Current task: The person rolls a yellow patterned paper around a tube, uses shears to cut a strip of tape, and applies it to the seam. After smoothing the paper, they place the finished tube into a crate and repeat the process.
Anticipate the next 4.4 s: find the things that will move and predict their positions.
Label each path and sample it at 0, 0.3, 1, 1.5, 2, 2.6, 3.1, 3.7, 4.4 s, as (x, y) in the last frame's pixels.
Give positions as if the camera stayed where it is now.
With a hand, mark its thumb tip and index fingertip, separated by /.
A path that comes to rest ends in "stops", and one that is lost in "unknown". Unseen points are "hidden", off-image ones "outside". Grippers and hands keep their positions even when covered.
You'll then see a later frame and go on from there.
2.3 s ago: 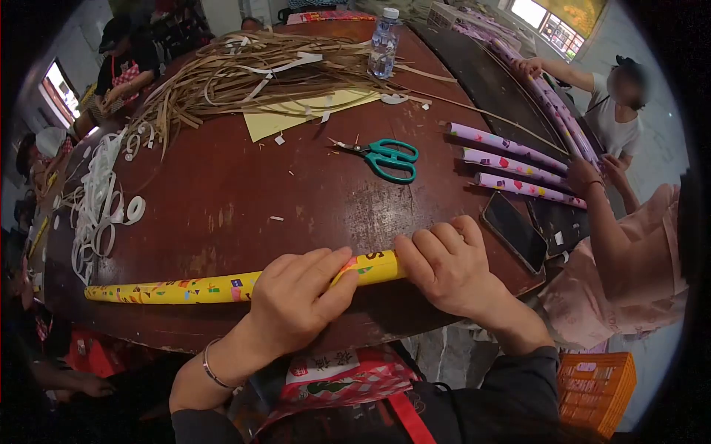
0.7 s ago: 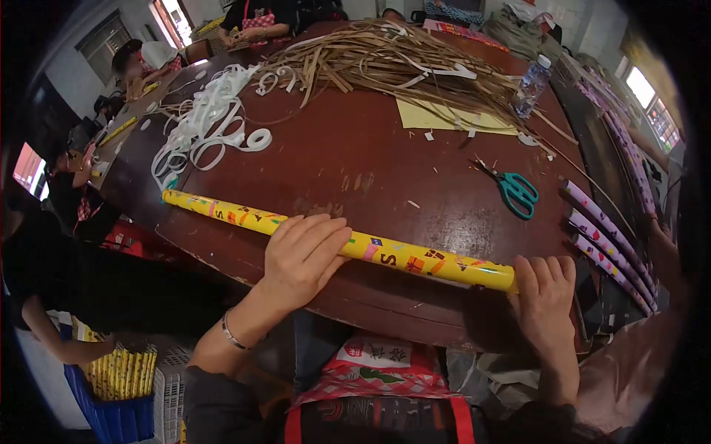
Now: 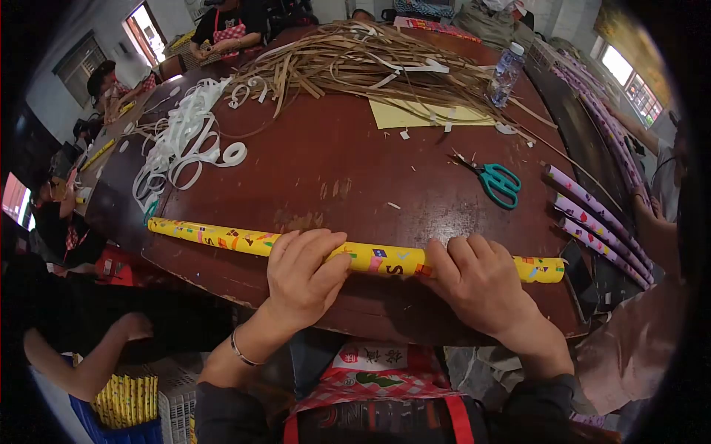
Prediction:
yellow patterned paper-wrapped tube: (361, 258) (357, 257) (347, 255) (340, 249) (324, 246) (306, 244) (303, 241) (283, 241) (217, 273)
left hand: (340, 269)/(348, 255) (339, 270)/(348, 257) (374, 272)/(388, 236) (318, 262)/(325, 231) (230, 241)/(221, 217) (190, 233)/(189, 212) (189, 237)/(183, 212) (200, 253)/(190, 240) (149, 313)/(135, 305)
right hand: (433, 276)/(435, 246) (433, 279)/(435, 249) (428, 283)/(431, 251) (440, 279)/(442, 246) (436, 279)/(441, 245) (435, 277)/(439, 243) (444, 273)/(444, 237) (439, 241)/(428, 213) (395, 215)/(365, 192)

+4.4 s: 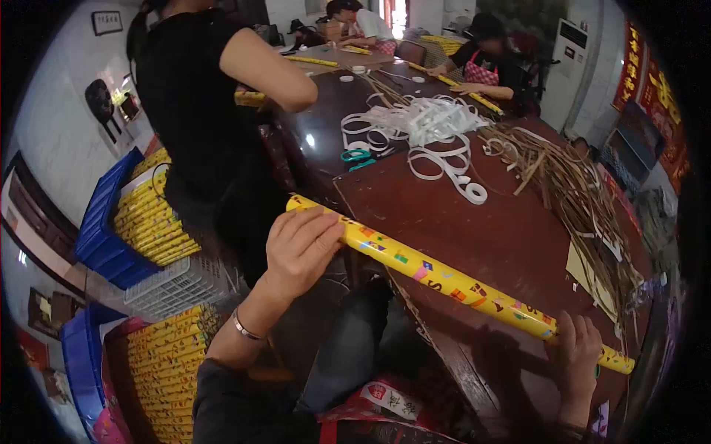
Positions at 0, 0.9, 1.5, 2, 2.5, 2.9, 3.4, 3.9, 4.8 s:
yellow patterned paper-wrapped tube: (450, 282) (360, 281) (337, 286) (362, 266) (345, 254) (273, 259) (254, 291) (219, 278) (234, 330)
left hand: (334, 242)/(338, 227) (221, 232)/(227, 229) (189, 224)/(201, 228) (196, 221)/(204, 229) (181, 224)/(193, 231) (205, 234)/(222, 241) (142, 285)/(154, 279) (190, 263)/(201, 262) (232, 320)/(236, 320)
right hand: (555, 339)/(563, 315) (490, 303)/(484, 284) (459, 324)/(458, 293) (458, 285)/(466, 271) (467, 267)/(474, 254) (366, 276)/(370, 263) (387, 298)/(389, 281) (310, 308)/(318, 289) (366, 269)/(363, 245)

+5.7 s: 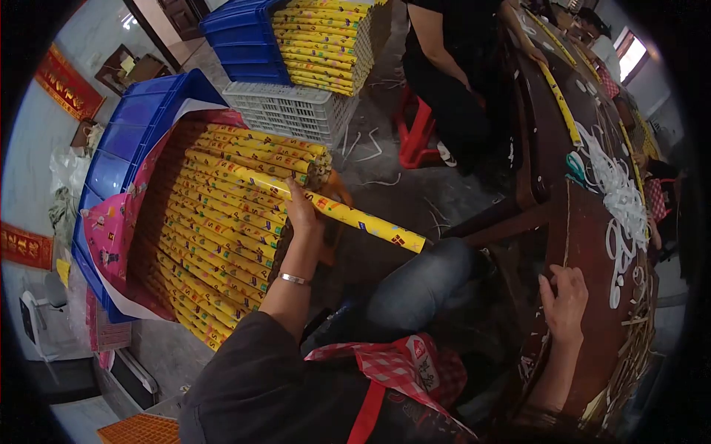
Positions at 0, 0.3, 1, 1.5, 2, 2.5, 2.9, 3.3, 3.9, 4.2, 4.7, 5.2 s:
yellow patterned paper-wrapped tube: (313, 201) (294, 201) (314, 196) (287, 177) (248, 165) (241, 166) (245, 168) hidden hidden hidden hidden hidden
left hand: (294, 181)/(299, 184) (280, 189)/(293, 192) (293, 187)/(303, 183) (280, 167)/(287, 168) (241, 155)/(245, 162) (235, 155)/(221, 157) (315, 189)/(315, 182) (309, 191)/(313, 182) (298, 176)/(300, 169) (293, 180)/(297, 168) (295, 147)/(297, 142) (291, 135)/(285, 133)
right hand: (545, 278)/(553, 270) (545, 278)/(553, 270) (544, 277)/(553, 271) (544, 278)/(553, 272) (544, 279)/(553, 272) (546, 276)/(552, 270) (545, 276)/(552, 271) (546, 276)/(552, 271) (544, 277)/(552, 272) (546, 279)/(554, 268) (578, 238)/(579, 225) (579, 206)/(578, 191)

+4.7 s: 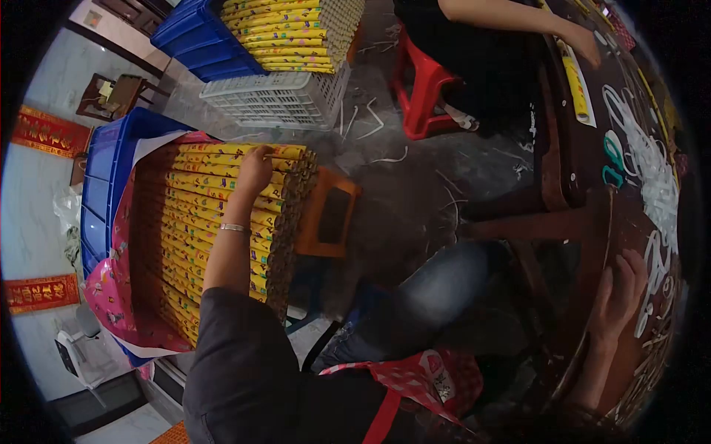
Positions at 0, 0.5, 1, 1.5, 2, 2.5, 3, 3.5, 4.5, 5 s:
yellow patterned paper-wrapped tube: hidden hidden hidden hidden hidden (273, 22) (286, 23) (247, 51) (361, 132) (361, 132)
left hand: (267, 157)/(269, 150) (258, 146)/(252, 144) (260, 161)/(250, 160) (319, 65)/(313, 62) (316, 24)/(312, 22) (319, 29)/(312, 22) (368, 37)/(358, 25) (323, 48)/(304, 47) (462, 260)/(456, 259) (396, 278)/(389, 277)
right hand: (613, 271)/(617, 256) (621, 226)/(621, 207) (612, 206)/(611, 183) (602, 185)/(609, 168) (606, 191)/(618, 183) (612, 195)/(622, 190) (609, 189)/(617, 187) (606, 182)/(614, 182) (598, 183)/(605, 188) (591, 160)/(596, 167)

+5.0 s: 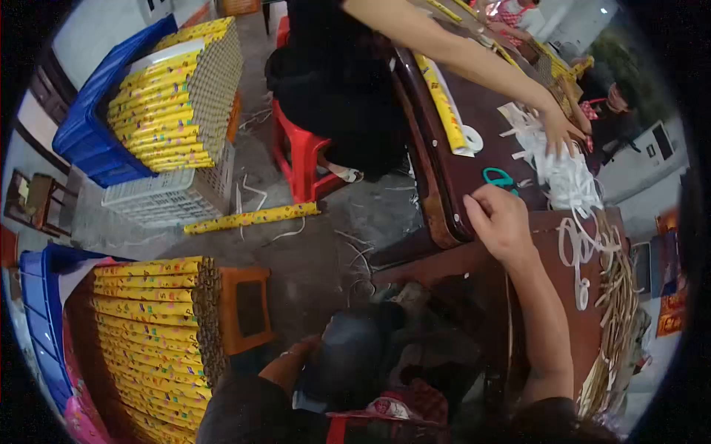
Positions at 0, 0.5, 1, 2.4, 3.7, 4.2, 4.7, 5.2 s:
yellow patterned paper-wrapped tube: (253, 218) (253, 218) (260, 210) (208, 175) (648, 344) (608, 210) (633, 216) (574, 298)
left hand: (328, 344)/(322, 345) (304, 305)/(301, 307) (292, 217)/(285, 206) (101, 162)/(92, 133) (352, 389)/(346, 386) (168, 286)/(170, 281) (399, 363)/(396, 360) (458, 336)/(458, 329)
right hand: (469, 201)/(477, 204) (491, 190)/(496, 200) (452, 160)/(460, 169) (368, 270)/(371, 223) outside/(600, 439) (591, 358)/(610, 341) (587, 354)/(606, 337) (575, 403)/(594, 391)

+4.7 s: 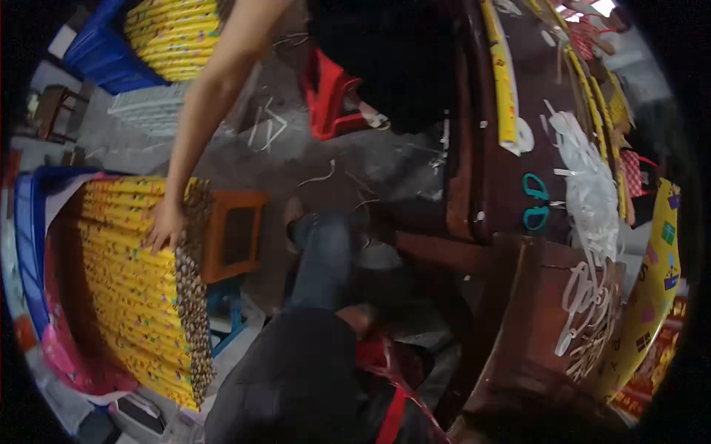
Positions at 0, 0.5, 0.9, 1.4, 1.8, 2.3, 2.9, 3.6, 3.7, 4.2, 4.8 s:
yellow patterned paper-wrapped tube: (644, 311) (571, 320) (463, 358) outside (449, 306) (474, 435) outside outside outside outside outside
left hand: (371, 328)/(370, 324) (439, 342)/(442, 336) (460, 437)/(481, 432) (479, 370)/(496, 373) (442, 287)/(456, 266) (426, 276)/(443, 268) (486, 331)/(529, 348) (371, 389)/(417, 372) (391, 398)/(442, 386) (429, 400)/(486, 406) (558, 395)/(581, 411)
right hand: (544, 403)/(567, 396) (514, 442)/(535, 439) outside outside unknown

